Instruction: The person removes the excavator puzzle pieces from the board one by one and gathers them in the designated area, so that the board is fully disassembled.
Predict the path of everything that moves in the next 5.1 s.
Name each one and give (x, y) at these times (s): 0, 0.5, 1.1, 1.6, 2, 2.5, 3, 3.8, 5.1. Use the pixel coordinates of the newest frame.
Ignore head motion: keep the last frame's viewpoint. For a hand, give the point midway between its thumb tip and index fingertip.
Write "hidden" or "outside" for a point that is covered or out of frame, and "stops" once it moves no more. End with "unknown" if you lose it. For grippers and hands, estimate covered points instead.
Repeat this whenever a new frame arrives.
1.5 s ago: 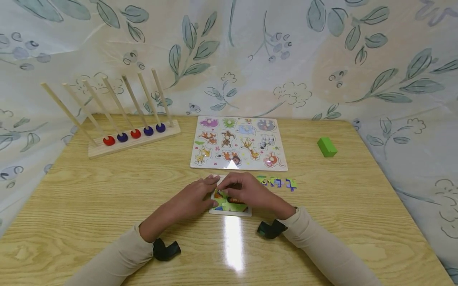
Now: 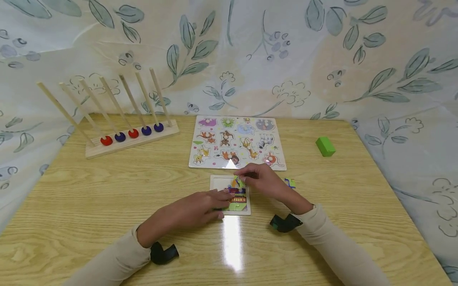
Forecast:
green and orange jigsaw piece: (238, 183) (250, 183) (261, 194) (262, 195) (263, 195) hidden hidden hidden hidden
right hand: (240, 177) (252, 176) (263, 190) (263, 191) (264, 189) (250, 189) (238, 188) (233, 189) (233, 189)

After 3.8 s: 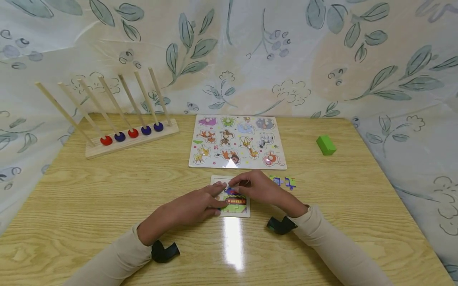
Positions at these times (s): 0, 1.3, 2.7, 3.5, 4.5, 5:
purple and orange jigsaw piece: (231, 195) (232, 193) (258, 190) (272, 193) (277, 195) (276, 195)
left hand: (225, 210) (224, 210) (224, 210) (224, 210) (230, 216) (231, 218)
right hand: (233, 189) (233, 189) (259, 183) (276, 186) stops

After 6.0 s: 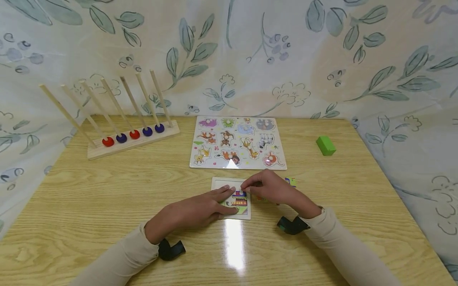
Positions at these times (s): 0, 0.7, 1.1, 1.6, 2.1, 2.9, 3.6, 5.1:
dark red striped jigsaw piece: (241, 198) (241, 198) (241, 198) (241, 198) (241, 196) (240, 197) (241, 194) (277, 194)
right hand: (246, 190) (241, 189) (241, 189) (241, 189) (241, 191) (239, 191) (240, 189) (278, 187)

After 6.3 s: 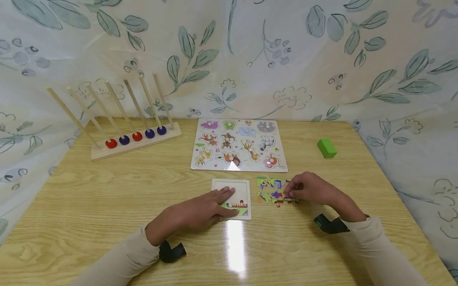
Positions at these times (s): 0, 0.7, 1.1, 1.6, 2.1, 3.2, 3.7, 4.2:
left hand: (232, 217) (231, 212) (222, 205) (220, 201) (220, 201) unknown
right hand: (290, 195) (284, 192) (273, 193) (256, 196) (240, 201) (225, 202) stops

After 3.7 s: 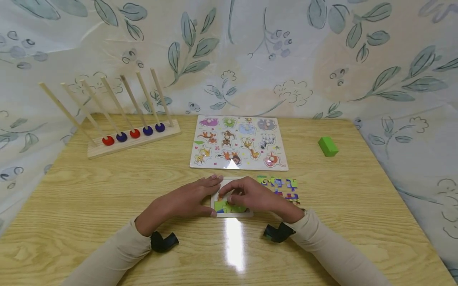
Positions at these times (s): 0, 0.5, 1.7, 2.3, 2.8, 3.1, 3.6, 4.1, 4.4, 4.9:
green and blue corner jigsaw piece: (220, 207) (221, 207) (228, 199) (241, 199) (249, 202) (257, 206) (263, 213) stops
right hand: (225, 198) (224, 199) (231, 191) (242, 189) (251, 193) (258, 198) (264, 206) (264, 208) (265, 204) (252, 200)

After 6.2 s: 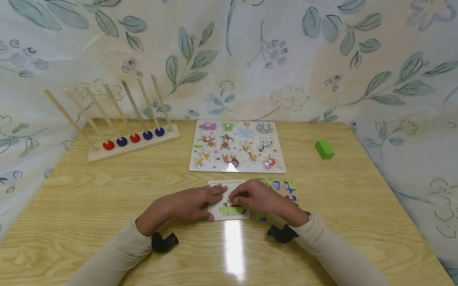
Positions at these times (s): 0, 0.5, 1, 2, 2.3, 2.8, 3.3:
light green jigsaw piece: (228, 211) (228, 211) (229, 211) (228, 211) (229, 212) (237, 209) (247, 206)
right hand: (233, 202) (233, 203) (234, 205) (230, 208) (230, 206) (239, 203) (251, 201)

